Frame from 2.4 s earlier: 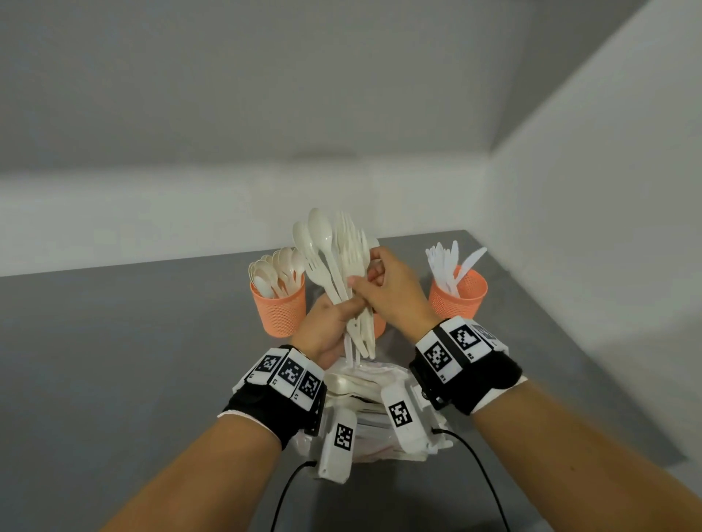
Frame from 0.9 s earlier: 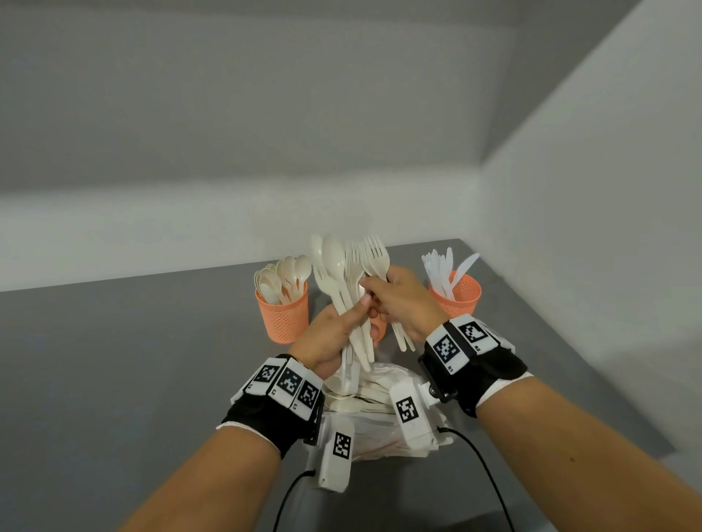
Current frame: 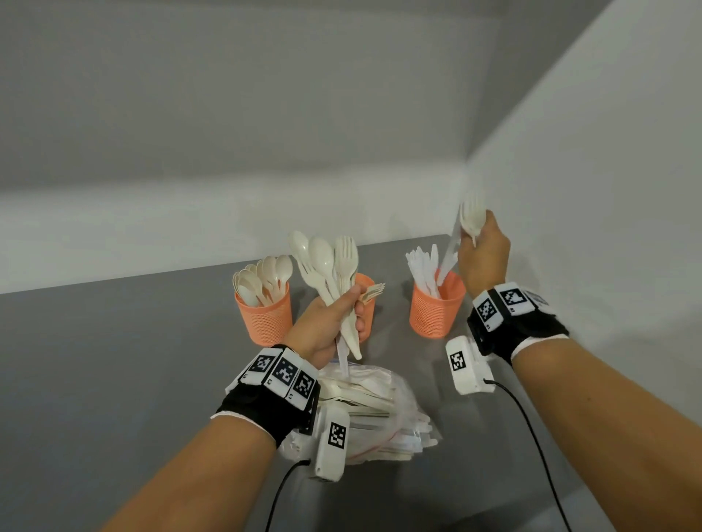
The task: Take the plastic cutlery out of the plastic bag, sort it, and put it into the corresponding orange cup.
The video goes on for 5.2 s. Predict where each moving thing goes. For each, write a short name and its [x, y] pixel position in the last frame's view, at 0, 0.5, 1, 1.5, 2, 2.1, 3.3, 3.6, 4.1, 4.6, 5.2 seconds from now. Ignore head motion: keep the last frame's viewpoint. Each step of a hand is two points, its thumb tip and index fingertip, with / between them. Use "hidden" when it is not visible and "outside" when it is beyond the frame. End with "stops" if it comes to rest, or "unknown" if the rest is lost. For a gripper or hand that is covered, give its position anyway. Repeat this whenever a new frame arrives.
bunch of mixed plastic cutlery: [335, 291] [338, 291] [338, 295] [338, 297] [330, 292] [329, 293] [299, 288] [292, 290] [299, 282] stops
bunch of cream plastic forks: [474, 233] [393, 237] [409, 237] [480, 231] [396, 266] [380, 276] [354, 291] [353, 284] [345, 277] [347, 273] [346, 267]
white plastic knife: hidden hidden [369, 267] [455, 254] hidden hidden hidden hidden hidden hidden hidden
left hand: [360, 285]/[370, 294] [364, 289]/[375, 297] [364, 291]/[373, 304] [365, 300]/[373, 300] [354, 289]/[365, 290] [356, 289]/[367, 291] [324, 284]/[337, 294] [314, 288]/[323, 293] [325, 290]/[336, 282] [327, 299]/[339, 279] [329, 286]/[336, 269]
right hand: [470, 230]/[470, 220] [369, 237]/[372, 245] [389, 221]/[389, 227] [475, 230]/[480, 217] [365, 253]/[368, 267] [347, 266]/[349, 276] [321, 277]/[320, 294] [331, 261]/[331, 276] [308, 279]/[320, 274] [314, 283]/[320, 266] [313, 268]/[319, 271]

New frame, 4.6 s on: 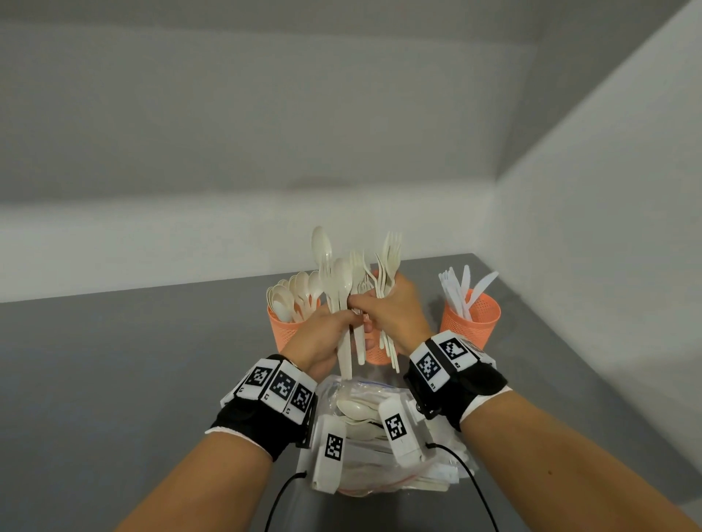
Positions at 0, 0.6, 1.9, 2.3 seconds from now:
bunch of mixed plastic cutlery: [338, 299] [338, 301] [348, 297] [312, 285]
bunch of cream plastic forks: [385, 294] [385, 288] [388, 294] [437, 257]
left hand: [364, 319]/[376, 299] [368, 306]/[374, 290] [366, 304]/[376, 298] [320, 278]/[330, 283]
right hand: [352, 302]/[357, 285] [352, 288]/[358, 291] [358, 294]/[352, 305] [415, 237]/[418, 228]

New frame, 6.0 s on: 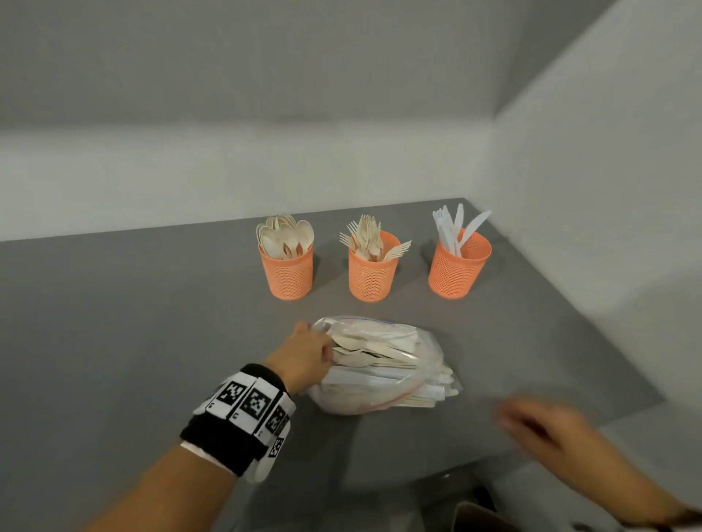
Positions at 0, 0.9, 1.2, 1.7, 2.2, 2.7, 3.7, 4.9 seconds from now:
clear plastic bag of cutlery: hidden [358, 368] [366, 353] [363, 360] [351, 354] [355, 360] [383, 379] [383, 379]
bunch of mixed plastic cutlery: hidden hidden [357, 345] [354, 347] [359, 342] [390, 301] [369, 254] [353, 239]
bunch of white plastic knives: hidden hidden hidden hidden hidden hidden [393, 259] [471, 224]

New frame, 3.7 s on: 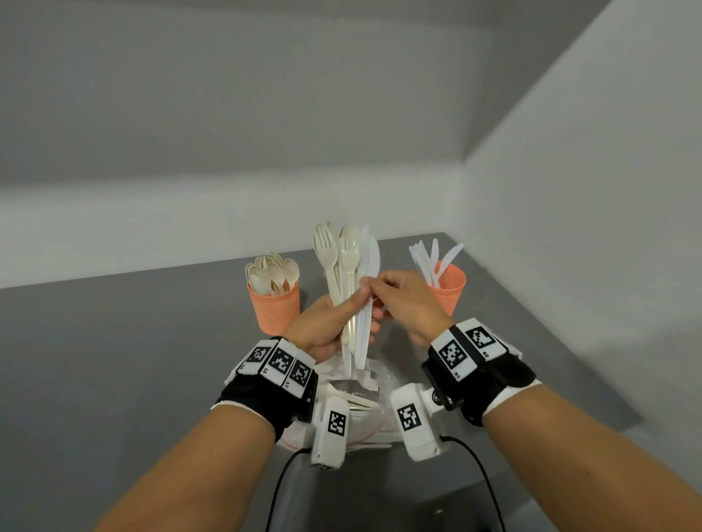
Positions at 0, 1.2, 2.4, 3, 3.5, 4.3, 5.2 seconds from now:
bunch of mixed plastic cutlery: [347, 287] [332, 274] [343, 269] [324, 272] [310, 261] [313, 263] [308, 268]
bunch of white plastic knives: [366, 291] [436, 258] [429, 261] stops
white plastic knife: hidden hidden [352, 299] [343, 292] [377, 293] [386, 297] [393, 290]
left hand: [371, 284]/[385, 299] [360, 276]/[364, 284] [369, 296]/[380, 275] [340, 257]/[360, 279] [335, 252]/[345, 250] [343, 274]/[347, 243] [334, 272]/[330, 250]
right hand: [364, 276]/[363, 293] [435, 237]/[429, 243] [343, 277]/[355, 276] [351, 261]/[342, 262] [343, 285]/[346, 279] [351, 281]/[348, 283] [370, 295]/[375, 297]

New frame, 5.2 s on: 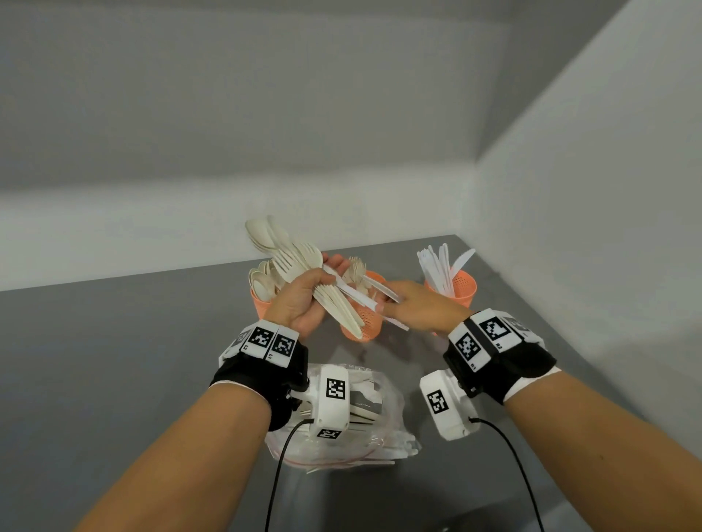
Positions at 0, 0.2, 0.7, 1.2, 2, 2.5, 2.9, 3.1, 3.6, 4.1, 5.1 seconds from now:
bunch of mixed plastic cutlery: [309, 276] [318, 276] [321, 274] [334, 272] [322, 273] [299, 273] [310, 265] [306, 266] [319, 275] [315, 273] [311, 271]
white plastic knife: [397, 301] [373, 295] [463, 220] [440, 268] hidden hidden hidden hidden hidden hidden hidden
bunch of cream plastic forks: hidden hidden hidden hidden hidden [345, 273] [350, 257] [350, 257] [349, 259] [364, 268] [384, 267]
left hand: [337, 280]/[332, 258] [346, 281]/[343, 261] [350, 272]/[345, 261] [356, 269]/[362, 271] [347, 266]/[361, 264] [332, 259]/[346, 263] [341, 257]/[349, 256] [336, 268]/[346, 263] [352, 300]/[356, 277] [341, 271]/[344, 280] [334, 268]/[337, 268]
right hand: [374, 304]/[378, 307] [359, 304]/[356, 301] [441, 213]/[452, 239] [433, 243]/[438, 242] [341, 282]/[347, 282] [346, 269]/[345, 279] [353, 263]/[347, 266] [325, 265]/[337, 267] [331, 264]/[324, 272] [351, 244]/[348, 261] [361, 236]/[372, 240]

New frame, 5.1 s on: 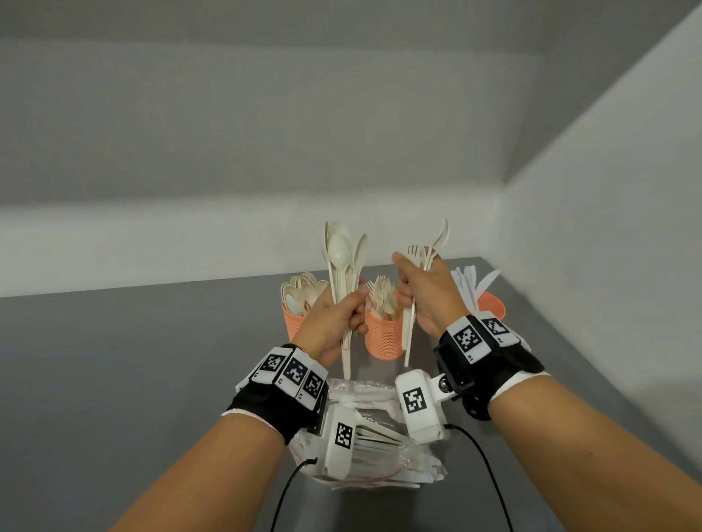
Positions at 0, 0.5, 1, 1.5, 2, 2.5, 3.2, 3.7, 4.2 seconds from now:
bunch of mixed plastic cutlery: [344, 287] [351, 292] [354, 288] [331, 277] [317, 279] [312, 282] [314, 284] [311, 284] hidden
bunch of cream plastic forks: [417, 287] [387, 296] [395, 298] [404, 274] [416, 252] [386, 294] stops
left hand: [367, 286]/[370, 286] [365, 286]/[381, 290] [366, 273]/[386, 293] [346, 272]/[349, 282] [330, 278]/[338, 279] [330, 281]/[334, 284] [329, 285]/[338, 280] [330, 289]/[336, 280] unknown
right hand: [394, 256]/[405, 260] [363, 286]/[364, 279] [360, 282]/[361, 293] [396, 259]/[396, 253] [405, 237]/[409, 235] [397, 251]/[395, 266] [393, 265]/[389, 270] [391, 271]/[392, 258] unknown

